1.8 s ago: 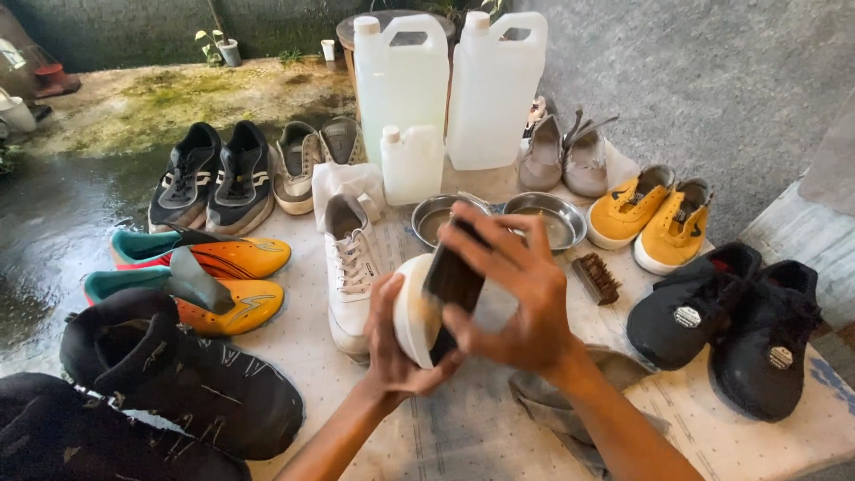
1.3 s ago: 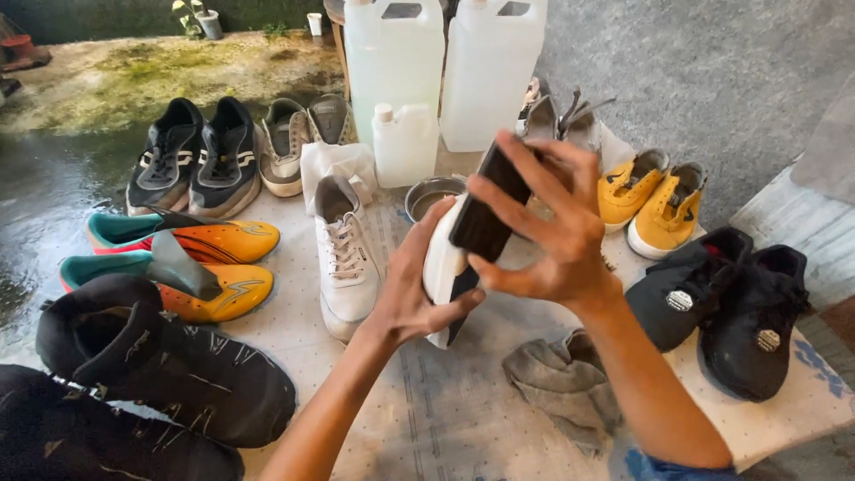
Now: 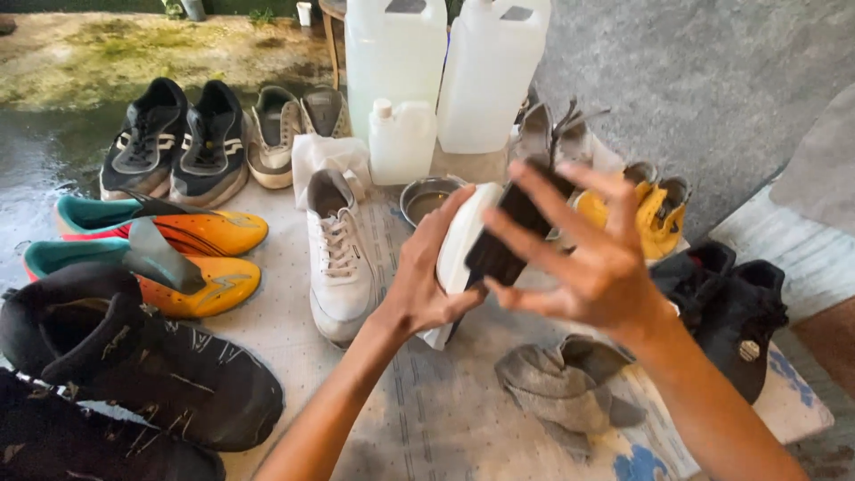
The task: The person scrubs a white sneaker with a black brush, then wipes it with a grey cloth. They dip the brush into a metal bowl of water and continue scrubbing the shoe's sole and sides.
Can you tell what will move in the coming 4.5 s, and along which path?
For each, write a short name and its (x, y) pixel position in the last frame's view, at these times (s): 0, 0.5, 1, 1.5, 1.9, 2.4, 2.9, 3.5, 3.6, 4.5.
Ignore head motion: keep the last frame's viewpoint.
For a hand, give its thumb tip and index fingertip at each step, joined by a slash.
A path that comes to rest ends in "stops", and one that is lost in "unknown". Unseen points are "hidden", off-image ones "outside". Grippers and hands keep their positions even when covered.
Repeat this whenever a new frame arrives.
black scrubbing brush: (518, 226) (530, 202) (528, 193) (522, 189) (526, 188) (548, 178) (571, 176) (565, 176) (564, 183) (527, 146)
left hand: (483, 282)/(467, 191) (483, 281)/(466, 190) (487, 279)/(463, 184) (489, 281)/(468, 186) (484, 285)/(467, 189) (480, 280)/(448, 173) (475, 282)/(446, 175) stops
right hand: (484, 263)/(493, 208) (482, 249)/(505, 195) (483, 235)/(506, 183) (481, 245)/(496, 180) (496, 239)/(511, 173) (523, 178)/(545, 159) (583, 154)/(580, 160) (538, 194)/(553, 171) (543, 192)/(558, 167) (510, 169)/(532, 124)

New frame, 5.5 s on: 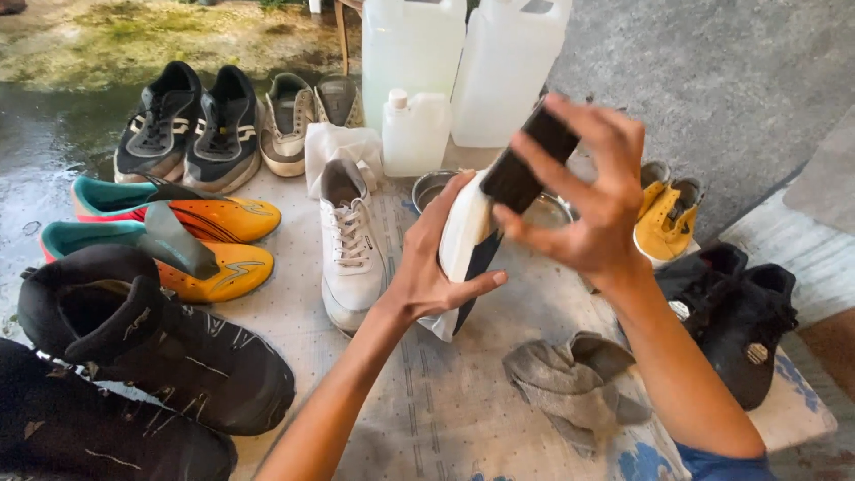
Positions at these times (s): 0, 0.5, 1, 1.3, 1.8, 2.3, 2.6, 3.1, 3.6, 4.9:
black scrubbing brush: (529, 159) (524, 173) (535, 177) (524, 209) (530, 191) (539, 174) (569, 135) (567, 187) (562, 174) (501, 180)
left hand: (501, 275)/(468, 175) (501, 274)/(467, 175) (501, 272)/(464, 176) (504, 276)/(470, 179) (511, 281)/(481, 183) (516, 285)/(483, 185) (516, 287)/(478, 178) (505, 282)/(467, 176) (489, 278)/(451, 173) (486, 281)/(442, 177)
right hand: (486, 222)/(508, 159) (485, 229)/(508, 168) (496, 228)/(520, 171) (497, 247)/(518, 188) (499, 236)/(521, 168) (520, 205)/(534, 145) (546, 151)/(566, 105) (532, 206)/(554, 175) (535, 184)/(562, 156) (481, 199)/(499, 154)

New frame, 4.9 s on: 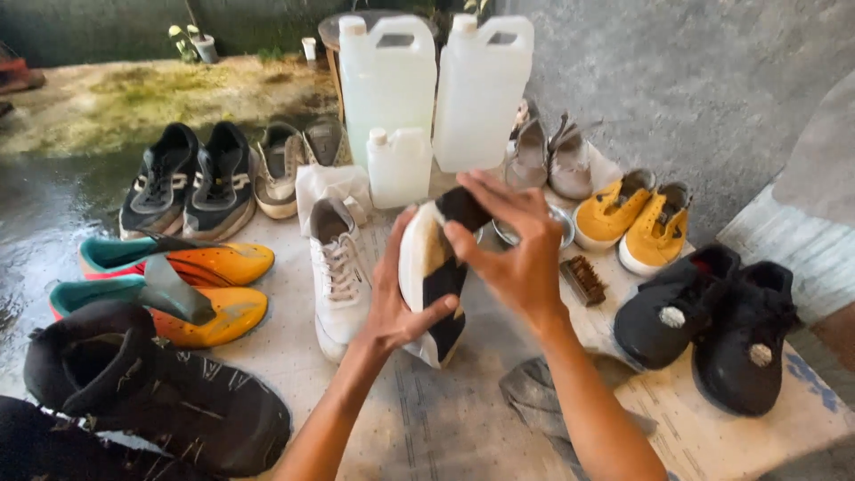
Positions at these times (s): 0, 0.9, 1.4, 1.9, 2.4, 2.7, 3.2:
white sneaker with black and tan sole: (432, 277) (432, 277) (440, 297) (426, 417) (450, 401) (458, 397) (459, 395)
black scrubbing brush: (464, 208) (470, 210) (488, 233) (482, 390) (508, 436) (512, 436) (503, 421)
left hand: (462, 306)/(413, 209) (445, 306)/(403, 205) (464, 389)/(416, 241) outside/(435, 387) (477, 449)/(470, 378) (489, 458)/(477, 362) (490, 459)/(475, 360)
right hand: (444, 228)/(460, 184) (463, 215)/(470, 198) (487, 230)/(467, 213) (498, 464)/(465, 358) outside/(493, 408) outside/(499, 397) (482, 476)/(488, 385)

